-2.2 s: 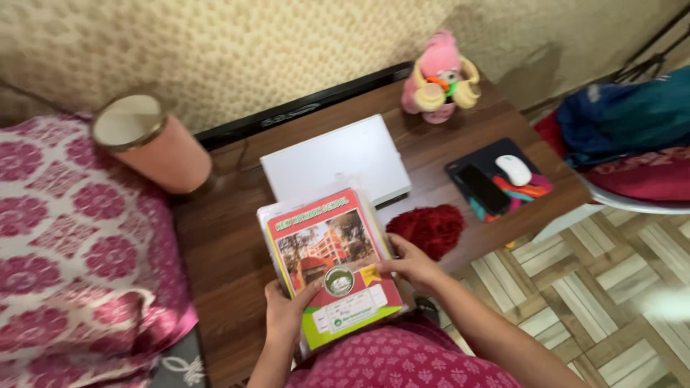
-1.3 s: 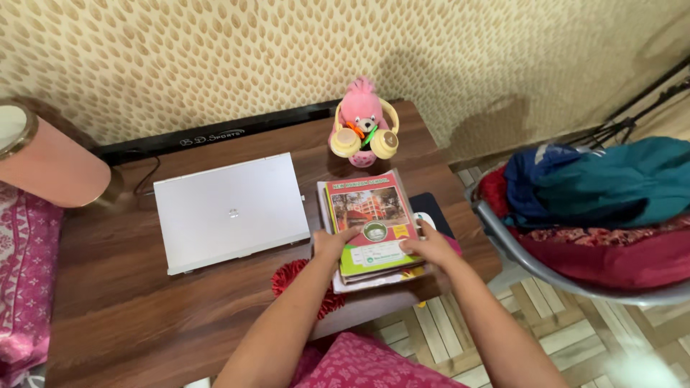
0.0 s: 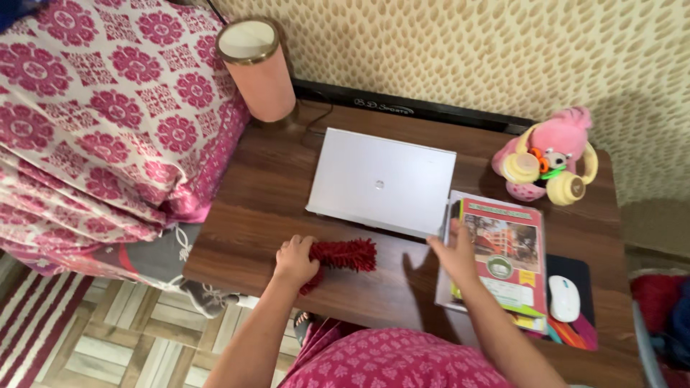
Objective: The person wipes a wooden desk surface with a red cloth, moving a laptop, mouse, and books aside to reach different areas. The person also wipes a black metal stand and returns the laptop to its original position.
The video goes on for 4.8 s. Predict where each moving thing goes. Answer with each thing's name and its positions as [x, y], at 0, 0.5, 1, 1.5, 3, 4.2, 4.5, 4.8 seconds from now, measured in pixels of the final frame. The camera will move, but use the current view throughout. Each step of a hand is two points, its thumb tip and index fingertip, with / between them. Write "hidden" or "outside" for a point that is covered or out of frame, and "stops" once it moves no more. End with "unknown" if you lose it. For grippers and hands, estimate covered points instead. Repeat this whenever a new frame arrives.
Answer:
red shaggy cleaning cloth: [336, 258] [324, 259] [324, 259] [324, 259] [417, 215] [326, 118] [342, 140] [364, 192]
silver laptop: [381, 184] [384, 183] [383, 185] [325, 185] [272, 187] stops
left hand: [314, 261]/[314, 239] [325, 197]/[317, 203] [325, 202]/[311, 201] [267, 211]/[257, 210] [349, 229]/[371, 191] [349, 242]/[373, 191] [357, 226]/[373, 189] [347, 252]/[353, 239]
right hand: [431, 237]/[452, 220] [434, 219]/[450, 225] [427, 234]/[440, 228] [372, 231]/[386, 225] [387, 215]/[407, 205] [331, 128]/[314, 107] [348, 157]/[333, 134] [356, 214]/[350, 188]

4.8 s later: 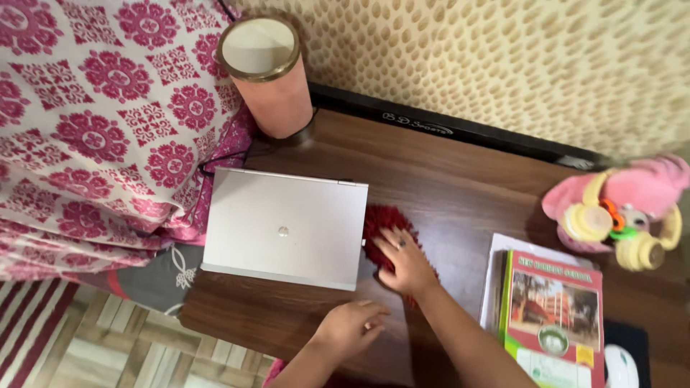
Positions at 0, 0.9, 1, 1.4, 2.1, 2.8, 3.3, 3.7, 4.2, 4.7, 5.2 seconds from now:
red shaggy cleaning cloth: [388, 233] [257, 382] [274, 365] [433, 369] [462, 223] [362, 130] [381, 143] [403, 105] [328, 96] [498, 147] [351, 124]
left hand: [379, 328]/[385, 311] [221, 366]/[222, 351] [223, 365]/[224, 353] [320, 364]/[328, 348] [412, 295]/[402, 255] [411, 290]/[393, 248] [408, 284]/[387, 243] [396, 269]/[391, 242] [392, 265]/[390, 251] [407, 290]/[388, 248] [407, 291]/[388, 247]
right hand: [383, 269]/[377, 238] outside/[253, 378] [286, 387]/[275, 366] [416, 378]/[440, 351] [453, 223]/[482, 198] [361, 137]/[359, 110] [388, 139]/[387, 126] [400, 115]/[405, 96] [333, 102]/[318, 83] [501, 157]/[512, 144] [323, 153]/[324, 128]

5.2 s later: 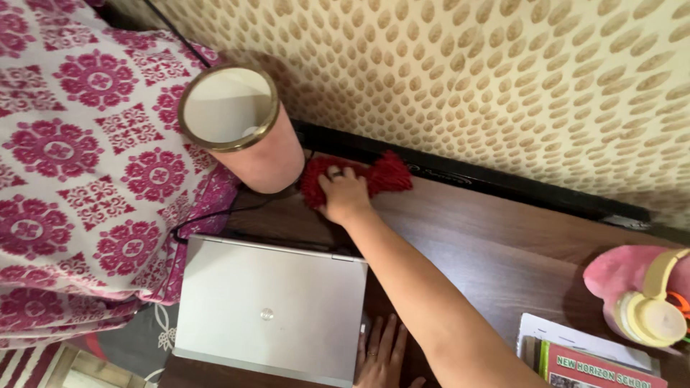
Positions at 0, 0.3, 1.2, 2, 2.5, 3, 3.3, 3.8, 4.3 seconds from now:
red shaggy cleaning cloth: [354, 177] [377, 193] outside outside [468, 318] [480, 373] stops
silver laptop: [267, 314] [267, 314] [267, 314] [267, 314] [267, 314] [281, 318] [288, 319] [348, 367] [350, 380]
black metal laptop stand: hidden hidden hidden hidden hidden hidden hidden [303, 361] outside
left hand: [422, 379]/[399, 323] [420, 378]/[398, 323] outside outside outside [220, 325]/[202, 295] [227, 326]/[223, 300] [279, 372]/[257, 330] [283, 383]/[261, 343]
right hand: [321, 209]/[322, 178] [370, 222]/[372, 194] outside outside [443, 337]/[479, 307] [351, 341]/[366, 320] [358, 347]/[367, 324] outside/[425, 378] outside

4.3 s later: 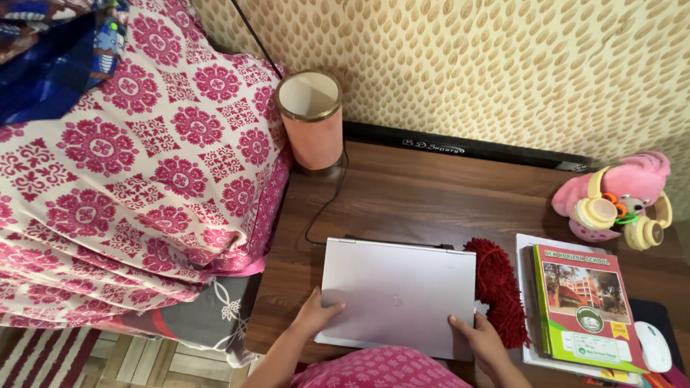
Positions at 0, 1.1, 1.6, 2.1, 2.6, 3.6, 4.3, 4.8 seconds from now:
red shaggy cleaning cloth: [497, 289] [497, 289] [497, 289] [497, 289] [489, 265] [470, 311] [518, 331] [543, 372]
silver laptop: [396, 300] [436, 183] [431, 183] [426, 185] [421, 190] stops
black metal laptop stand: [399, 241] [399, 241] [399, 241] [399, 241] [399, 241] [400, 270] [501, 318] outside
left hand: [342, 306]/[316, 287] [386, 190]/[375, 180] [384, 189]/[371, 179] [381, 190]/[369, 183] [369, 251]/[341, 221] [363, 266]/[346, 248] [438, 309]/[435, 279] outside
right hand: [453, 314]/[453, 312] [493, 201]/[493, 200] [478, 199]/[493, 205] [485, 202]/[483, 207] [486, 271]/[492, 245] [436, 321]/[452, 294] [561, 348]/[559, 300] [560, 371]/[548, 345]

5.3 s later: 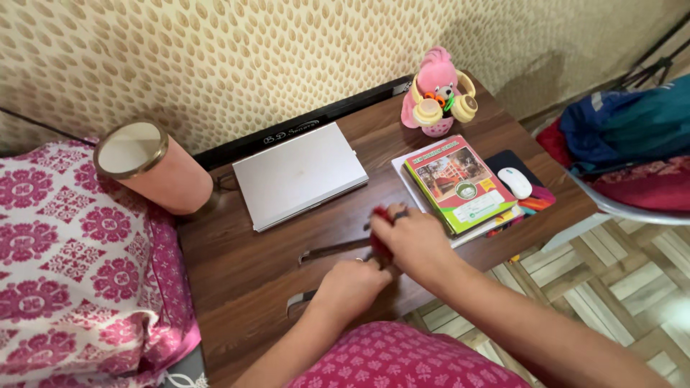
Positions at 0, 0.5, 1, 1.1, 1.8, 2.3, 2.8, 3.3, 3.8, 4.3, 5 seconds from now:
red shaggy cleaning cloth: [382, 237] [425, 247] [401, 272] [404, 282] [443, 232] [406, 241] [409, 191] [447, 188] [406, 225] [437, 260] [571, 259]
black metal laptop stand: [343, 264] [342, 254] [334, 258] [335, 247] [344, 250] [351, 227] [337, 207] [334, 216] [338, 239] [330, 226] [347, 181]
left hand: [376, 278]/[392, 270] [353, 276]/[382, 267] [364, 281]/[380, 278] [361, 283]/[376, 282] [358, 279]/[382, 253] [392, 269]/[382, 257] [372, 189]/[374, 161] [368, 169]/[352, 166] [365, 186]/[352, 181] [338, 180]/[332, 173] [297, 130]/[301, 132]
right hand: [393, 249]/[379, 223] [426, 231]/[428, 204] [399, 256]/[394, 231] [396, 262]/[399, 236] [476, 219]/[461, 208] [404, 237]/[412, 213] [413, 198]/[421, 171] [493, 163]/[452, 150] [401, 201]/[402, 186] [460, 264]/[458, 224] [646, 266]/[668, 240]

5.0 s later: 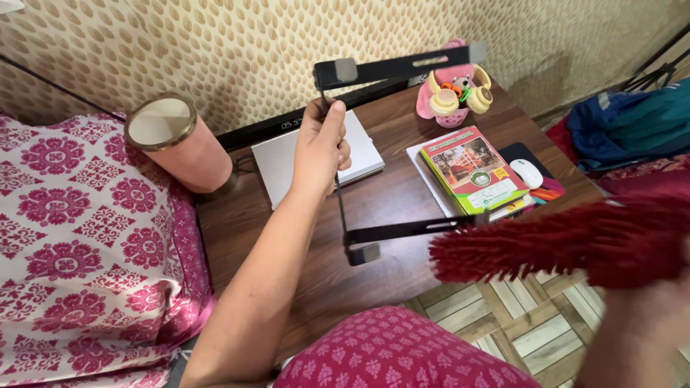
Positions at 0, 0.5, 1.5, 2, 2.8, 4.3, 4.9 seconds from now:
red shaggy cleaning cloth: [582, 242] [463, 254] [492, 240] [397, 256] [480, 192] [442, 228] [450, 242]
black metal laptop stand: [377, 156] [400, 146] [355, 137] [357, 163] [334, 179] [349, 157] [381, 182]
left hand: [338, 102]/[340, 106] [333, 110]/[334, 123] [324, 161]/[340, 174] [330, 180]/[345, 187] [308, 196]/[316, 204] [373, 176]/[377, 171] [389, 182]/[379, 173]
right hand: [658, 241]/[678, 219] [494, 254]/[490, 227] [502, 242]/[543, 215] [388, 273]/[382, 236] [481, 191]/[470, 164] [433, 221]/[442, 192] [448, 244]/[465, 224]

